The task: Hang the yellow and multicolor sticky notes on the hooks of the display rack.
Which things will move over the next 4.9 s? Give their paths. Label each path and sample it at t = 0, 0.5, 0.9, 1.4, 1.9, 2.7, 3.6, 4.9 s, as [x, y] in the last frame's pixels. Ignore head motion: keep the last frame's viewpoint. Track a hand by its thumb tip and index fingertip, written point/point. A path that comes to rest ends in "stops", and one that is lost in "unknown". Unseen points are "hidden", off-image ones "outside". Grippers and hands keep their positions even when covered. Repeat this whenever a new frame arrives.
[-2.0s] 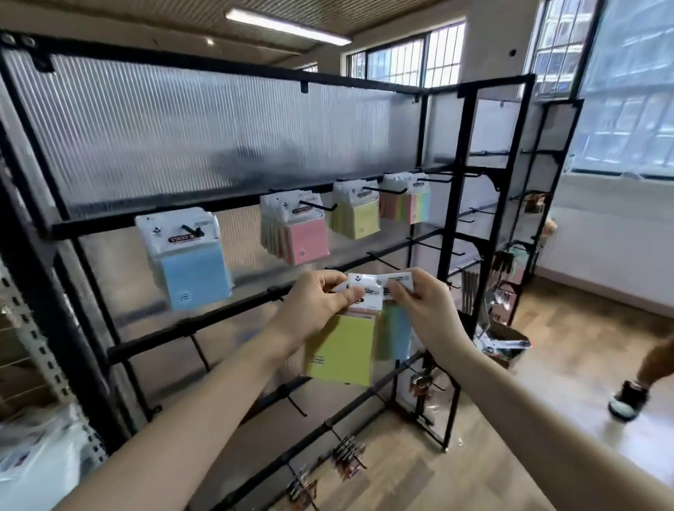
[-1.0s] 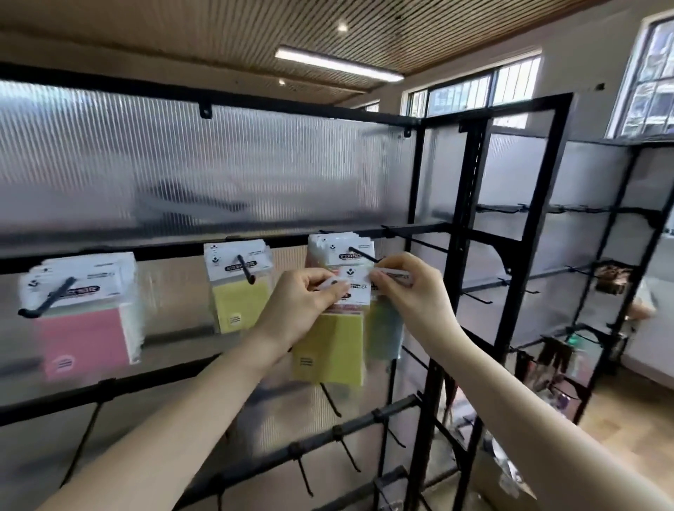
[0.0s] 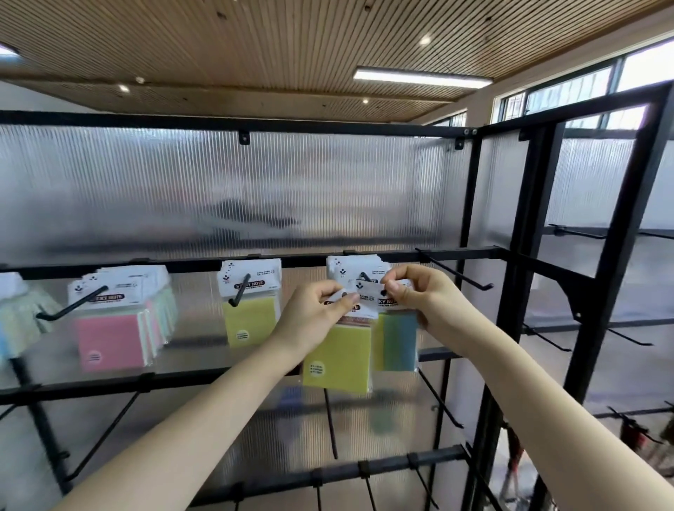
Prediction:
yellow sticky note pack: [340, 346] [331, 344] [316, 350] [264, 355] [241, 351] [236, 349] [256, 312] hidden
multicolor sticky note pack: [394, 329] [379, 318] [365, 311] [362, 313] [362, 313] [362, 313] [362, 313] hidden
left hand: [359, 293]/[359, 301] [348, 290]/[346, 302] [323, 304]/[317, 297] [272, 288]/[257, 289] [234, 298]/[229, 300] [229, 293]/[230, 303] [238, 286]/[223, 268] outside
right hand: [381, 282]/[383, 287] [376, 277]/[376, 279] [370, 270]/[375, 269] [262, 269]/[270, 279] [244, 288]/[254, 306] [243, 296]/[249, 306] [267, 289]/[273, 269] outside

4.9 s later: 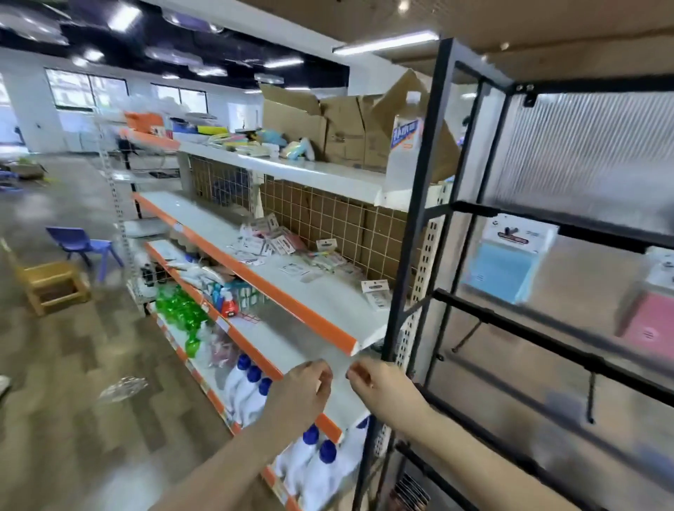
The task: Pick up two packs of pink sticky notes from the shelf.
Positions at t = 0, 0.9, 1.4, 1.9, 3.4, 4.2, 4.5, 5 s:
pink sticky note pack: hidden hidden hidden hidden [272, 242] [312, 250] [324, 252] [330, 261]
pink sticky note pack: hidden hidden hidden hidden [283, 253] [331, 268] [336, 266] [340, 296]
left hand: [324, 373]/[328, 375] [238, 269]/[241, 272] [250, 249]/[252, 245] [255, 253]/[262, 239] [267, 240]/[272, 238] [315, 238]/[315, 245] [330, 241]/[328, 246] [340, 242]/[342, 246]
right hand: [350, 369]/[352, 377] [258, 268]/[260, 273] [276, 250]/[279, 248] [276, 241]/[291, 239] [289, 249]/[288, 245] [340, 253]/[346, 255] [346, 254]/[353, 253] [360, 280]/[359, 277]

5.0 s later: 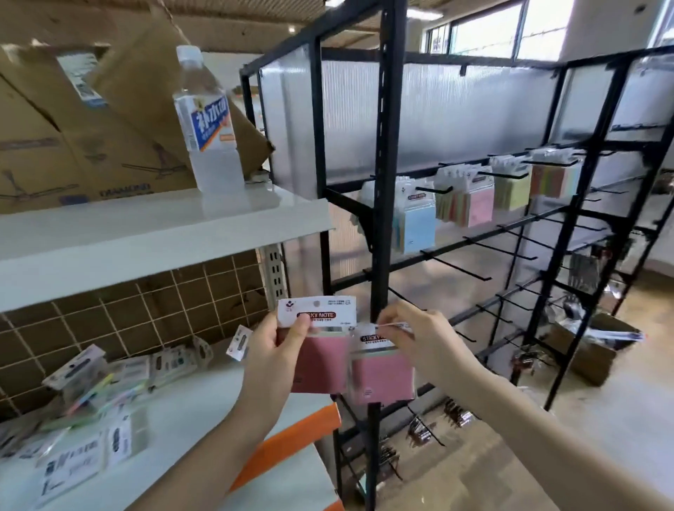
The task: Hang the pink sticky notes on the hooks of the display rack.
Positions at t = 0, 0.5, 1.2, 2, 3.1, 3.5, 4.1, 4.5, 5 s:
pink sticky note pack: [318, 348] [521, 309] [528, 230] [515, 221] [519, 200] [538, 192] [525, 201] [499, 199] [476, 203]
pink sticky note pack: [381, 367] [553, 305] [533, 195] [534, 193] [474, 199] [521, 165] [521, 165] hidden hidden
left hand: [304, 313]/[311, 315] [514, 263]/[518, 271] [536, 180]/[524, 190] [515, 179]/[509, 190] [507, 168]/[507, 165] [526, 162]/[522, 161] [509, 175]/[511, 171] [502, 172]/[482, 175] [467, 176]/[461, 171]
right hand: [375, 328]/[375, 325] [548, 272]/[548, 267] [524, 175]/[535, 173] [531, 169]/[524, 172] [476, 170]/[477, 166] [545, 166]/[533, 166] [515, 179]/[525, 172] [491, 171]/[491, 169] [483, 173]/[479, 171]

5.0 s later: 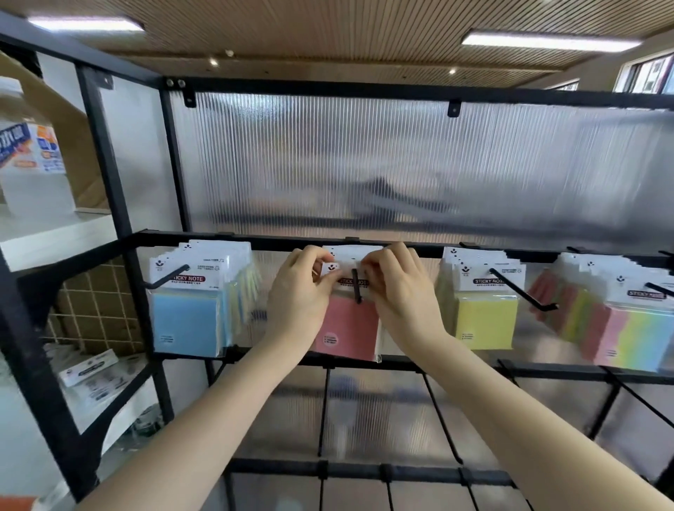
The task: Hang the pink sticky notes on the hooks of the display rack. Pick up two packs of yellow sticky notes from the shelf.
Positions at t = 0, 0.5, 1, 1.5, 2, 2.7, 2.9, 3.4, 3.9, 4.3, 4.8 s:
left hand: [339, 267]/[330, 257] [290, 352]/[291, 346] outside outside outside outside outside outside outside outside outside
right hand: [372, 271]/[371, 265] [358, 363]/[346, 366] [19, 493]/[14, 485] outside outside outside outside outside outside outside outside

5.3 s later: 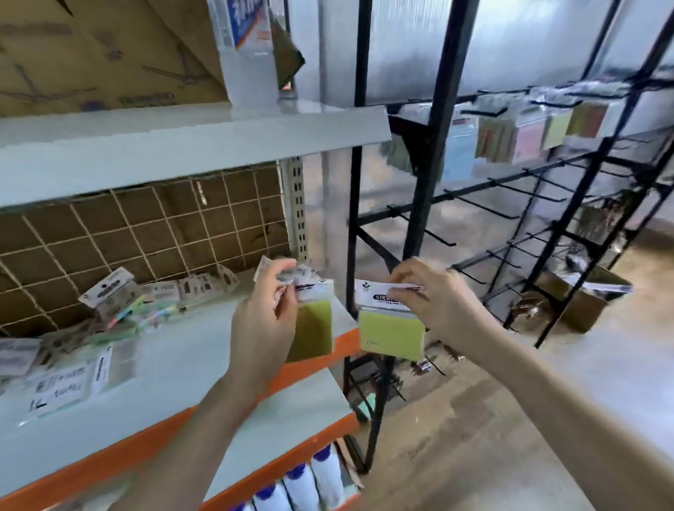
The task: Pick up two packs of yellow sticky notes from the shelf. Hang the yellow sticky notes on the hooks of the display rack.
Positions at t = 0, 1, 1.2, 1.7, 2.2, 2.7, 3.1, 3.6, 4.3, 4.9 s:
yellow sticky note pack: [391, 322] [599, 220] [600, 187] [610, 138] [604, 126] [562, 124] [542, 122] hidden hidden hidden
yellow sticky note pack: [311, 322] [576, 203] [585, 172] [597, 157] [613, 143] [573, 143] [590, 133] [633, 114] [644, 110] [567, 121]
left hand: [291, 285]/[298, 263] [568, 179]/[588, 166] [593, 138]/[586, 137] [600, 132]/[604, 126] [620, 102]/[605, 92] [568, 111]/[564, 112] [584, 103]/[581, 105] [631, 83]/[621, 86] [633, 86]/[639, 84] [558, 101]/[552, 91]
right hand: [385, 292]/[387, 286] [616, 178]/[611, 176] [617, 147]/[609, 146] [625, 103]/[627, 99] [619, 91]/[621, 89] [575, 94]/[574, 93] [564, 91]/[560, 91] [633, 86]/[624, 88] [632, 87]/[637, 86] [568, 108]/[569, 86]

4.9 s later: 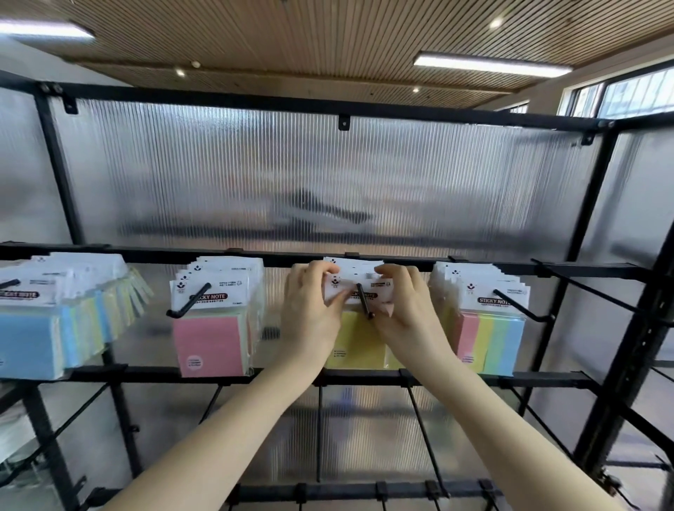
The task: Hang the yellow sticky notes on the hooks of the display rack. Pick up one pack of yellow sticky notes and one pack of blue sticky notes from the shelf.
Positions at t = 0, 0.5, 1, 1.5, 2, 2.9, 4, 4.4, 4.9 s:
left hand: [348, 288]/[335, 270] [343, 291]/[321, 284] [283, 420]/[288, 424] outside outside outside outside outside outside
right hand: [370, 305]/[375, 269] [364, 298]/[387, 278] [348, 409]/[346, 405] outside outside outside outside outside outside

